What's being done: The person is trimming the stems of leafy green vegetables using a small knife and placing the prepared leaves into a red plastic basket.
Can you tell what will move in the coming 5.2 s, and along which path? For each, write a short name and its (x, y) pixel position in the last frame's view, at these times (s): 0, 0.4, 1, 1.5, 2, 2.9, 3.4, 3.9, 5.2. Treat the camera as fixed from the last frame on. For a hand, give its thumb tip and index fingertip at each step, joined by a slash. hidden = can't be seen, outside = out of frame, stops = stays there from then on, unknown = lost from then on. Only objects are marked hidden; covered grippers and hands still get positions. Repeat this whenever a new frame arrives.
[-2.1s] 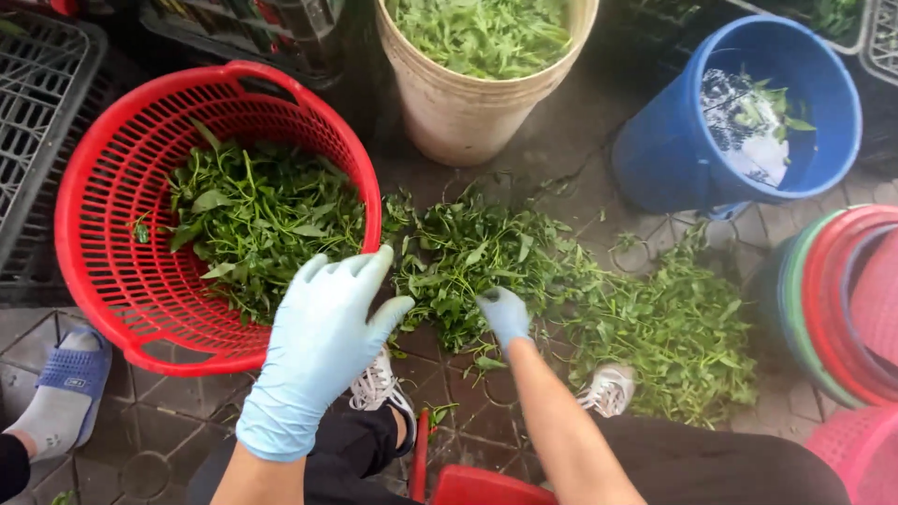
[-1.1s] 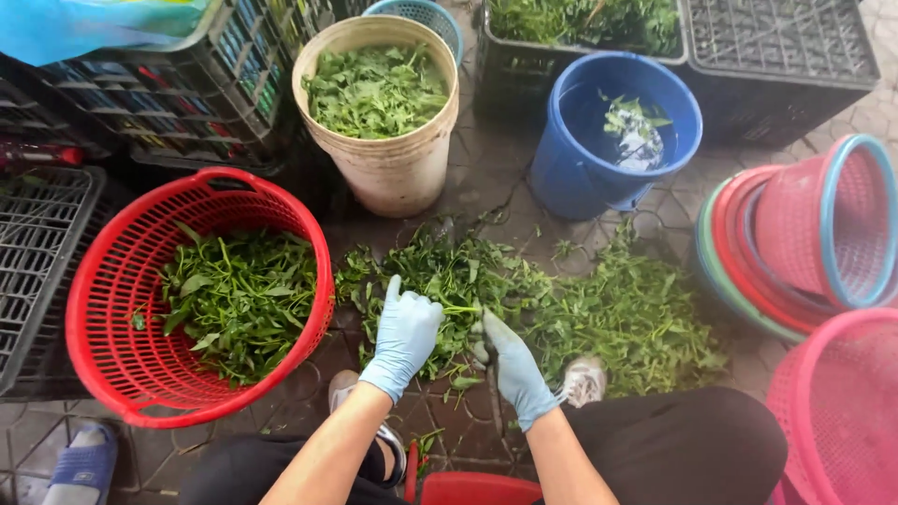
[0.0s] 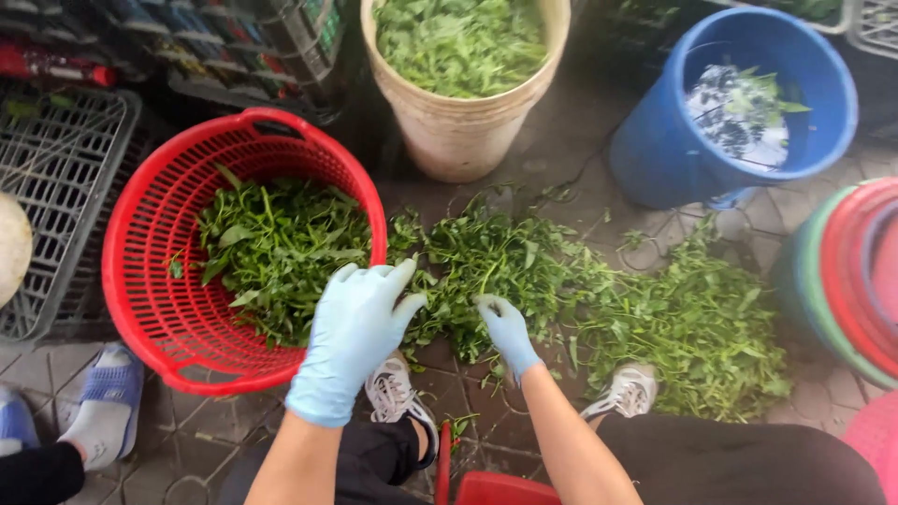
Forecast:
small knife with wooden handle: hidden hidden (540, 358) (535, 319) (509, 269) (546, 374) (536, 373) hidden hidden
leafy green sprig: hidden (519, 282) (527, 309) hidden hidden hidden hidden hidden hidden
leafy green sprig: hidden hidden hidden hidden hidden (517, 302) (311, 249) hidden hidden
left hand: (421, 302)/(414, 273) (516, 295)/(506, 300) (508, 334)/(505, 335) (352, 287)/(318, 289) (422, 341)/(406, 290) (479, 299)/(486, 301) (337, 276)/(295, 242) (369, 291)/(336, 250) (410, 294)/(385, 248)
right hand: (474, 309)/(470, 302) (511, 323)/(504, 307) (552, 290)/(546, 284) (545, 261)/(535, 261) (506, 238)/(508, 239) (547, 306)/(528, 307) (564, 310)/(555, 319) (484, 282)/(528, 272) (473, 256)/(476, 260)

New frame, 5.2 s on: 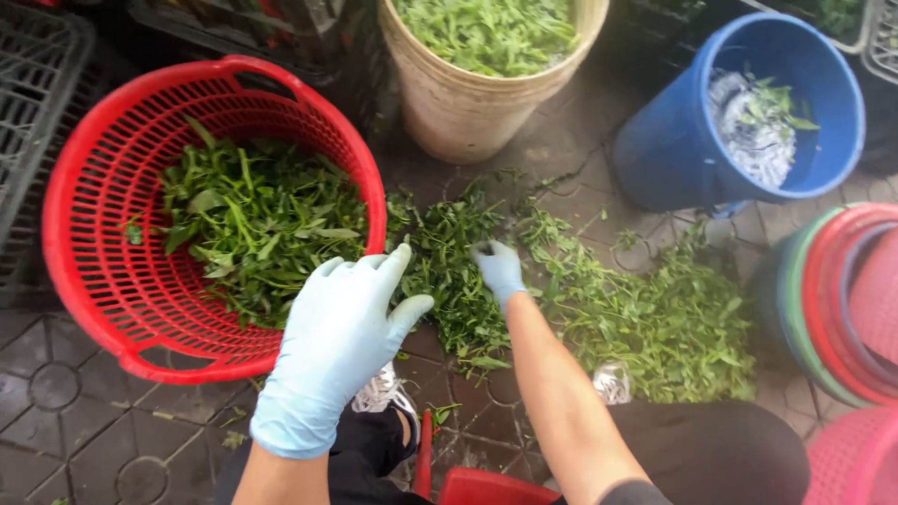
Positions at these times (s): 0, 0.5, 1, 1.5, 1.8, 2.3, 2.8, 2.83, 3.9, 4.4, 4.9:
small knife with wooden handle: hidden (539, 325) (569, 374) (528, 367) (474, 274) (507, 278) (548, 283) (555, 290) (591, 350) (534, 320) (552, 339)
leafy green sprig: hidden (509, 288) (559, 300) (340, 233) (337, 271) hidden hidden hidden hidden hidden hidden
leafy green sprig: hidden hidden hidden hidden hidden hidden (486, 264) (487, 262) (358, 239) hidden hidden
left hand: (427, 300)/(402, 246) (491, 295)/(493, 283) (558, 317)/(557, 317) (356, 248)/(328, 211) (326, 273)/(319, 236) (178, 285)/(145, 212) (413, 280)/(409, 241) (431, 284)/(430, 249) (375, 269)/(345, 270) (415, 289)/(388, 254) (545, 325)/(535, 318)
right hand: (475, 248)/(477, 252) (536, 273)/(531, 275) (575, 310)/(565, 293) (549, 296)/(545, 303) (460, 270)/(465, 267) (473, 232)/(471, 202) (523, 274)/(521, 271) (527, 279)/(526, 273) (647, 320)/(633, 319) (540, 334)/(543, 329) (536, 324)/(548, 313)

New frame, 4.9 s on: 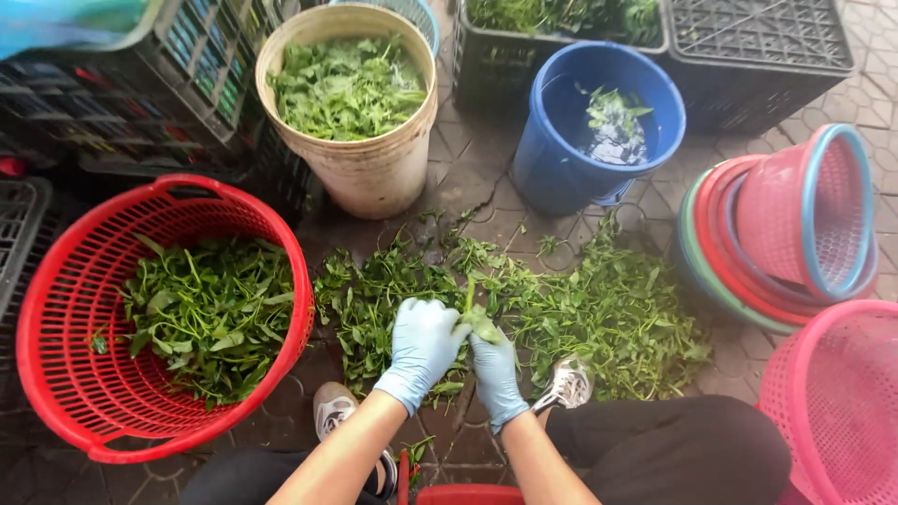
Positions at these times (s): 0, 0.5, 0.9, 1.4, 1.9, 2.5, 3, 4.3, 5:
small knife with wooden handle: (494, 345) (504, 357) (489, 370) hidden hidden hidden (496, 360) (493, 351) (516, 360)
leafy green sprig: (476, 317) (454, 311) hidden hidden hidden hidden hidden hidden hidden
leafy green sprig: hidden hidden hidden hidden (437, 299) (447, 320) (434, 362) hidden hidden
left hand: (468, 327)/(457, 323) (437, 320)/(437, 317) (434, 360)/(435, 322) (281, 329)/(231, 283) (355, 327)/(343, 296) (434, 319)/(433, 317) (422, 343)/(424, 339) (463, 335)/(454, 326) (369, 336)/(361, 332)
right hand: (464, 330)/(477, 319) (509, 307)/(480, 316) (515, 304)/(504, 311) (448, 303)/(462, 284) (444, 314)/(450, 314) (513, 305)/(478, 320) (505, 289)/(502, 306) (486, 300)/(484, 308) (552, 296)/(534, 308)

